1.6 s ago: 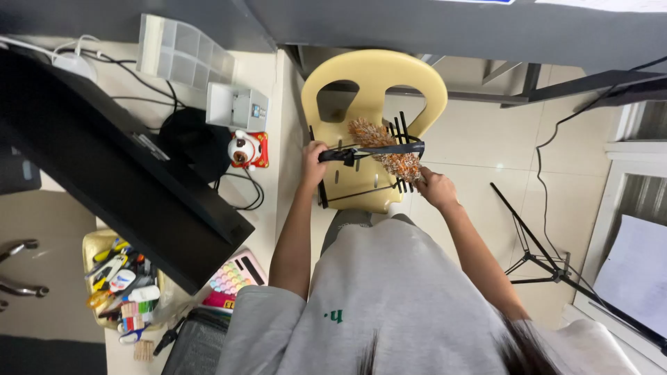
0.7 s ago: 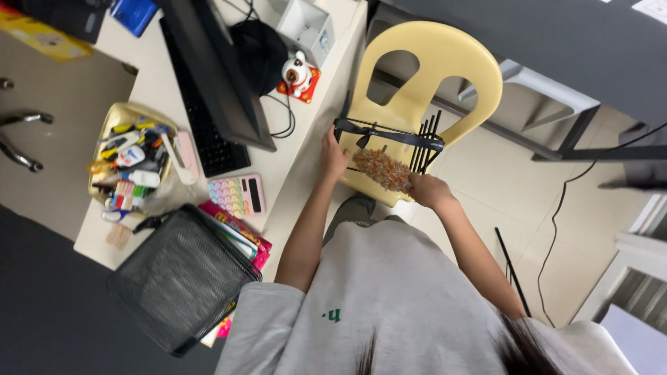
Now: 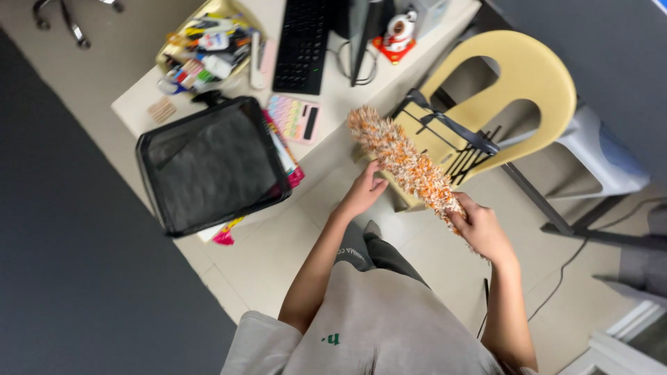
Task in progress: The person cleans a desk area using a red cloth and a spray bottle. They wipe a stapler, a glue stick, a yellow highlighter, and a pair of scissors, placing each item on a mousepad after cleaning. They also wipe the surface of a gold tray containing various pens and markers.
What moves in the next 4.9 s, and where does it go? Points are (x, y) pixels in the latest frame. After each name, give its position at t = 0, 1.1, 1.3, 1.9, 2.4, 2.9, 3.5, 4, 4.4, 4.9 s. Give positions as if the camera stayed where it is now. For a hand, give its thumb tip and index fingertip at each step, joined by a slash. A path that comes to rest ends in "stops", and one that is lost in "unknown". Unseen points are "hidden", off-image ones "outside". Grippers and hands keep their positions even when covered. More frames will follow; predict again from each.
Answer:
orange and white fluffy duster: (406, 167) (255, 139) (270, 153) (451, 147) stops
left hand: (387, 182)/(379, 161) (145, 235)/(148, 219) (139, 231)/(145, 217) (213, 182)/(218, 177) (267, 97)/(273, 96) (297, 19)/(301, 20) (334, 3)/(340, 2) outside outside outside
right hand: (447, 210)/(446, 195) (213, 167)/(220, 157) (226, 170)/(225, 168) (215, 184)/(218, 171) (285, 108)/(291, 97) (338, 36)/(352, 22) (335, 3)/outside outside outside outside

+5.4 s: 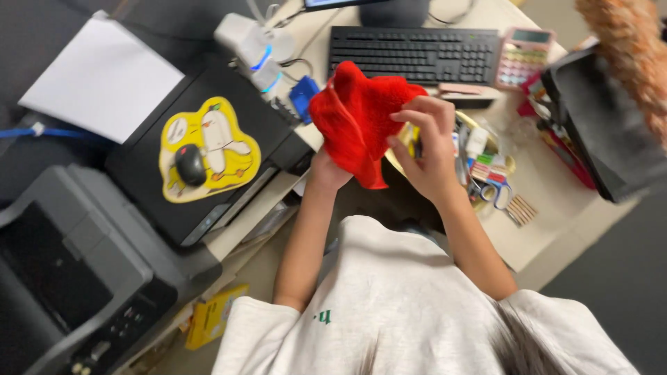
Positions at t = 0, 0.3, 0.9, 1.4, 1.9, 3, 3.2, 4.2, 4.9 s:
red cloth: (356, 120) (448, 128) (483, 147) (435, 161) (381, 172) (305, 236) (307, 245) (278, 291) (364, 226)
clear spray bottle with black nozzle: (516, 109) (516, 109) (537, 121) (518, 106) (439, 213) (377, 265) (372, 252) (353, 267) (404, 237)
left hand: (331, 129)/(353, 111) (417, 159)/(430, 143) (514, 172)/(521, 154) (425, 180)/(424, 160) (396, 191)/(388, 170) (322, 230)/(314, 214) (327, 240)/(319, 227) (305, 272)/(288, 267) (359, 214)/(373, 207)
right hand: (393, 133)/(402, 116) (461, 168)/(465, 159) (583, 130)/(617, 112) (558, 113)/(581, 103) (452, 210)/(448, 178) (351, 276)/(349, 274) (351, 262)/(346, 256) (328, 281)/(324, 277) (394, 244)/(397, 224)

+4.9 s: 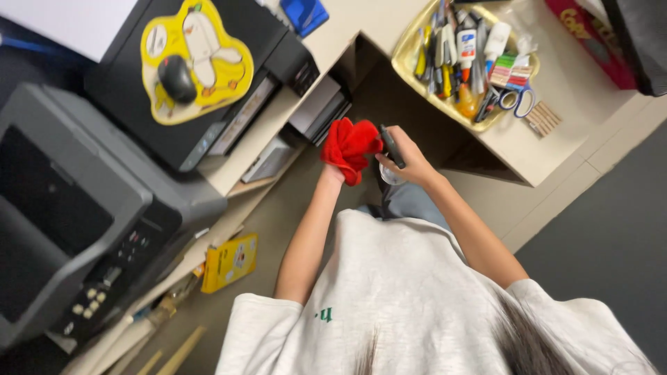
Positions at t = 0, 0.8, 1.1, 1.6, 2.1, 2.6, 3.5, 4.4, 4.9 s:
red cloth: (349, 146) (345, 78) (340, 52) (376, 60) (442, 105) (522, 41) (555, 31) (457, 16) (396, 48)
clear spray bottle with black nozzle: (392, 158) (333, 7) outside outside stops
large pink and cream stapler: outside outside outside outside outside outside outside (426, 7) outside
left hand: (344, 135)/(359, 127) (329, 58)/(344, 60) (322, 35)/(338, 31) (355, 38)/(377, 36) (436, 74)/(443, 69) (458, 28)/(460, 22) outside (427, 5)/(438, 3) outside
right hand: (378, 157)/(380, 135) (322, 16)/outside (318, 2)/outside (401, 64)/(392, 68) (465, 104)/(461, 94) (487, 25)/outside (535, 10)/(537, 8) (429, 36)/outside (373, 60)/(385, 19)

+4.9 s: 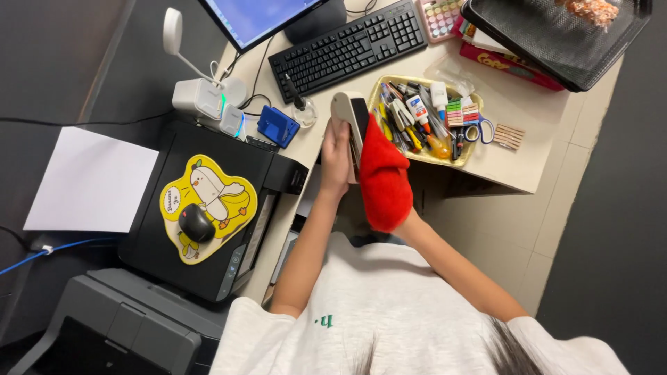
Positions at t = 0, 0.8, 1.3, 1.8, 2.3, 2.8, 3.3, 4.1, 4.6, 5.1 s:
red cloth: (384, 175) (403, 130) (353, 174) (360, 144) (372, 140) (369, 180) (372, 165) (392, 172) (401, 157) (405, 148)
large pink and cream stapler: (351, 130) (358, 161) (338, 121) (357, 160) (348, 146) (339, 130) (341, 149) (360, 152) (373, 168) (377, 167)
left hand: (343, 125)/(347, 110) (345, 158)/(375, 151) (316, 115)/(342, 108) (362, 146)/(360, 128) (356, 147)/(365, 132) (312, 118)/(332, 101) (333, 147)/(346, 138) (345, 162)/(342, 152) (393, 180)/(373, 157) (395, 173)/(373, 155)
right hand: (367, 189)/(365, 157) (350, 168)/(350, 139) (346, 202)/(343, 173) (377, 130)/(372, 108) (372, 150)/(382, 108) (376, 187)/(372, 169) (366, 190)/(365, 165) (384, 167)/(379, 153) (393, 159)/(392, 149) (400, 146)/(398, 134)

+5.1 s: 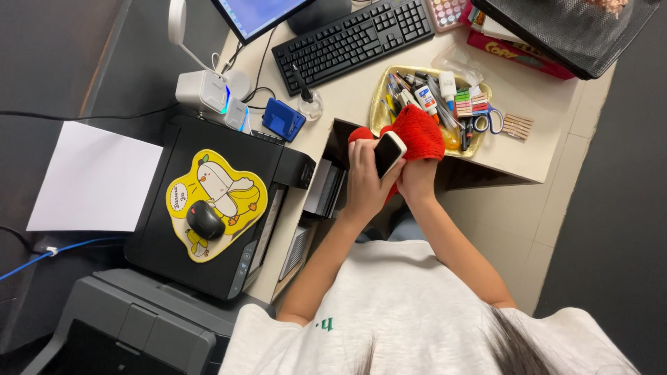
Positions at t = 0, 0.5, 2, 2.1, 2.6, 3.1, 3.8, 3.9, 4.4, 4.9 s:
red cloth: (415, 135) (420, 187) (469, 156) (446, 141) (388, 137) (383, 153) (368, 176) (373, 185) (408, 128) (328, 131)
large pink and cream stapler: (387, 155) (383, 198) (364, 171) (380, 175) (376, 205) (372, 186) (316, 133) (302, 136) (340, 172) (341, 174)
left hand: (405, 162)/(383, 143) (407, 198)/(394, 188) (332, 125)/(359, 97) (362, 133)/(384, 113) (356, 132)/(388, 118) (339, 117)/(374, 110) (267, 108)/(279, 74) (240, 115)/(247, 81) (279, 164)/(275, 144) (320, 186)/(300, 158)
right hand: (410, 133)/(407, 121) (393, 204)/(399, 174) (439, 151)/(428, 119) (388, 158)/(388, 122) (386, 154)/(380, 136) (390, 166)/(381, 154) (376, 201)/(369, 181) (388, 206)/(377, 185) (424, 114)/(415, 99) (342, 118)/(333, 105)

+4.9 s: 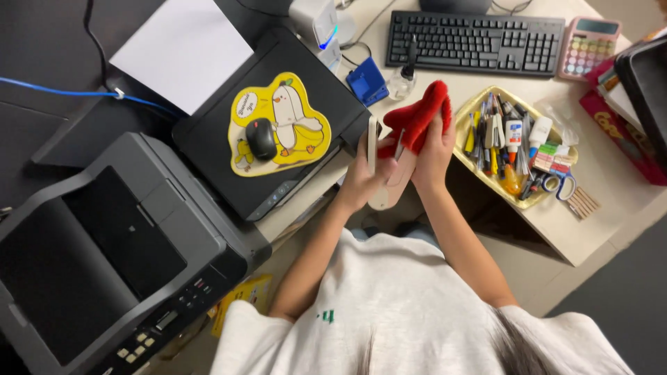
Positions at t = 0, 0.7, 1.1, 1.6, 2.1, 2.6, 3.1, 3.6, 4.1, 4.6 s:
red cloth: (419, 118) (391, 101) (349, 125) (372, 134) (400, 123) (486, 173) (591, 209) (595, 207) (596, 189) (590, 198)
large pink and cream stapler: (389, 167) (349, 156) (357, 163) (320, 123) (283, 90) (270, 108) stops
small white stapler: (495, 132) (495, 132) (495, 132) (495, 132) (495, 132) (495, 132) (495, 132) (512, 149) (550, 164) (612, 187)
left hand: (390, 161)/(378, 129) (357, 168)/(346, 132) (368, 177)/(364, 155) (320, 119)/(311, 109) (306, 96)/(257, 86) (451, 137)/(456, 127) (524, 168)/(518, 166) (506, 151)/(500, 144) (572, 197)/(589, 176) (604, 207)/(621, 179)
right hand: (441, 113)/(437, 97) (418, 84)/(388, 77) (361, 137)/(348, 120) (393, 111)/(376, 108) (433, 112)/(414, 102) (507, 160)/(502, 138) (568, 187)/(580, 160) (581, 211)/(600, 187) (606, 181)/(612, 165) (596, 195)/(599, 176)

